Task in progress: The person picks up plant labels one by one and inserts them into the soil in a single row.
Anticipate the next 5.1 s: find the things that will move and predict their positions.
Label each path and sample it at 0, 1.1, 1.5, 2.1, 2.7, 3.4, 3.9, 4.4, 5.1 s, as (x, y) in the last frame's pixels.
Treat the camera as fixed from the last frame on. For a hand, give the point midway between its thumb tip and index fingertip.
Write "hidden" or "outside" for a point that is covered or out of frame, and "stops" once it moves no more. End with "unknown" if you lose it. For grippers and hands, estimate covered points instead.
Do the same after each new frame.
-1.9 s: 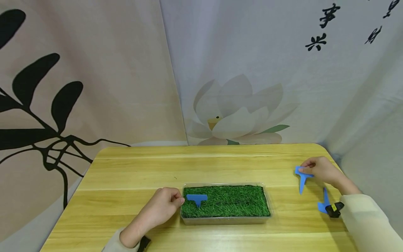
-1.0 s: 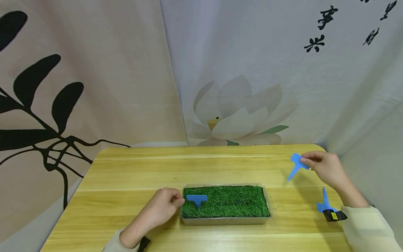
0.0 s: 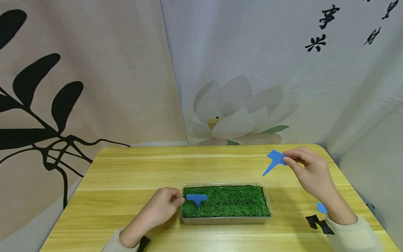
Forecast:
blue T-shaped plant label: (275, 160) (247, 175) (241, 181) (235, 186) (232, 191) (230, 194) (228, 197) stops
right hand: (281, 158) (253, 173) (245, 177) (238, 184) (234, 188) (230, 191) (228, 195) stops

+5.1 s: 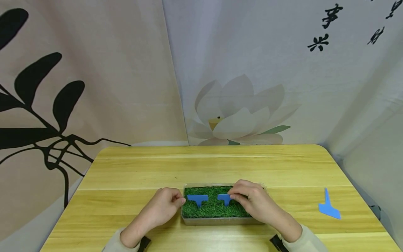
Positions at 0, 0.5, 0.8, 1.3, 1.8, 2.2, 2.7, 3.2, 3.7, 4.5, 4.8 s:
blue T-shaped plant label: (328, 206) (328, 206) (328, 206) (328, 206) (328, 206) (328, 206) (328, 206) (328, 203) (325, 202) (320, 198) (320, 199)
right hand: (227, 197) (226, 197) (226, 196) (241, 187) (269, 186) (295, 201) (316, 207) (315, 199) (314, 198) (310, 194) (310, 192)

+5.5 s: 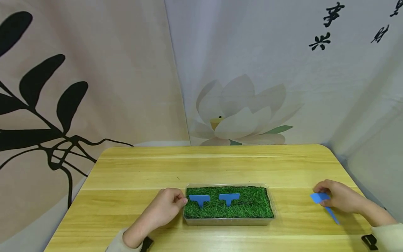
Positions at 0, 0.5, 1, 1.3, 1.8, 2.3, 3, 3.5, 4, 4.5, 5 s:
blue T-shaped plant label: (323, 201) (323, 200) (325, 201) (324, 201) (322, 197) (316, 187) (307, 173) (303, 172) (289, 177) (279, 183) (269, 189)
right hand: (314, 198) (316, 197) (318, 197) (316, 196) (317, 192) (315, 184) (312, 174) (309, 173) (296, 178) (284, 184) (274, 190)

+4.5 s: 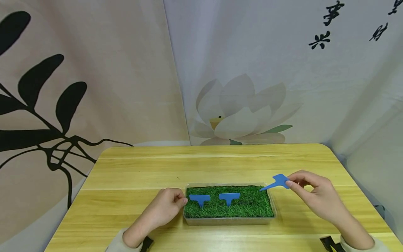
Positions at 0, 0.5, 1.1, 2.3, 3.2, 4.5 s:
blue T-shaped plant label: (279, 182) (269, 188) (264, 193) (259, 196) (257, 198) (254, 198)
right hand: (284, 183) (274, 189) (268, 193) (262, 196) (259, 197) (255, 197)

